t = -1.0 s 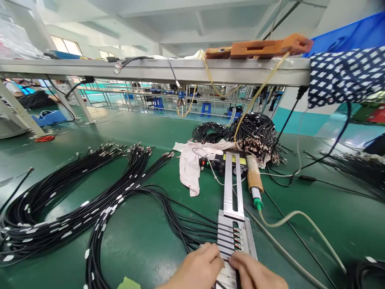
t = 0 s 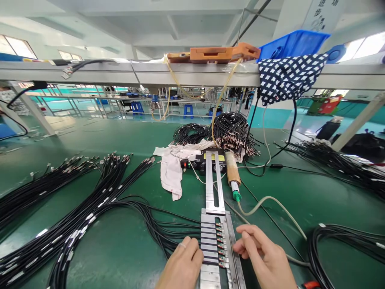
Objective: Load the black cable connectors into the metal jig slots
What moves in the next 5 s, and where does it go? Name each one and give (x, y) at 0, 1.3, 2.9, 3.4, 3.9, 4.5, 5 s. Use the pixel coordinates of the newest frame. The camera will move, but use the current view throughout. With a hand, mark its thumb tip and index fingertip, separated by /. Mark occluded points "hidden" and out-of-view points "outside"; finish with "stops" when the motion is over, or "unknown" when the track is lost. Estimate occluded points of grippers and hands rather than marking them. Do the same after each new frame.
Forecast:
black cable with metal connector: hidden hidden hidden outside (206, 269) (207, 267) (211, 273)
left hand: (193, 263)/(196, 275) (196, 264)/(201, 266) (208, 271)/(205, 275) outside/(193, 287) (192, 264)/(198, 273) (193, 261)/(199, 272) (191, 267)/(199, 278)
right hand: (243, 232)/(236, 234) (243, 241)/(235, 238) unknown

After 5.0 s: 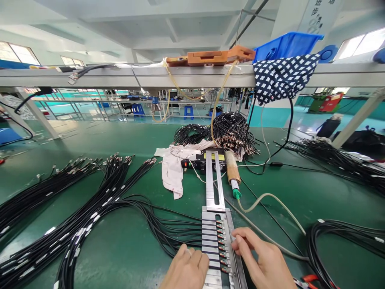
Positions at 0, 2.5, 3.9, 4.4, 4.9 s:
right hand: (239, 239)/(232, 240) (222, 234)/(235, 252) (223, 246)/(239, 263) unknown

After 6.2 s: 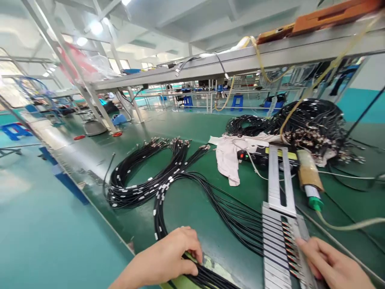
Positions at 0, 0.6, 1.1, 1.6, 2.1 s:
black cable with metal connector: (192, 258) (235, 245) (232, 237) (235, 236) (245, 244)
left hand: (194, 275)/(198, 270) (232, 238)/(229, 251) (227, 231)/(225, 244) (230, 229)/(227, 244) (238, 239)/(241, 250)
right hand: (296, 239)/(315, 271) (298, 229)/(312, 256) (297, 227)/(313, 254) (307, 266)/(312, 268) (306, 276)/(299, 264)

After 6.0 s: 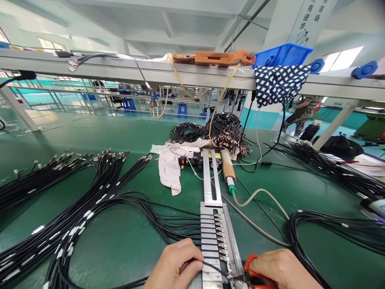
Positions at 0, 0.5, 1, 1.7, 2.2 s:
red-handled pliers: hidden (269, 256) (270, 255) (277, 257) (277, 257)
left hand: (200, 260)/(202, 274) (195, 257)/(198, 269) (191, 261)/(194, 272) (194, 263)/(199, 272) (197, 264)/(199, 274)

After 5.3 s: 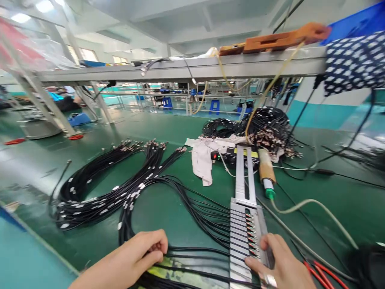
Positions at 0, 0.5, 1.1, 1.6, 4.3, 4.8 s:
black cable with metal connector: (180, 270) (232, 252) (232, 256) (232, 259) (226, 256) (226, 256)
left hand: (162, 255)/(163, 260) (225, 249)/(229, 258) (221, 249)/(224, 261) (222, 254)/(224, 265) unknown
right hand: (254, 252)/(262, 253) (264, 252)/(262, 247) (264, 245)/(263, 247) (266, 250)/(266, 251) (261, 245)/(261, 248) (262, 244)/(263, 248)

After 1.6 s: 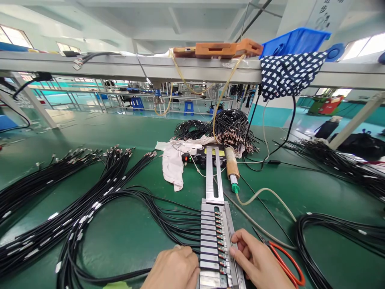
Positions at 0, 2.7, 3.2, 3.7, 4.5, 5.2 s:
black cable with metal connector: hidden hidden hidden hidden (202, 271) (198, 280)
right hand: (232, 248)/(232, 249) (228, 244)/(228, 247) (227, 244)/(229, 247) (228, 245)/(228, 245) (226, 273)/(223, 248) (227, 265)/(225, 247)

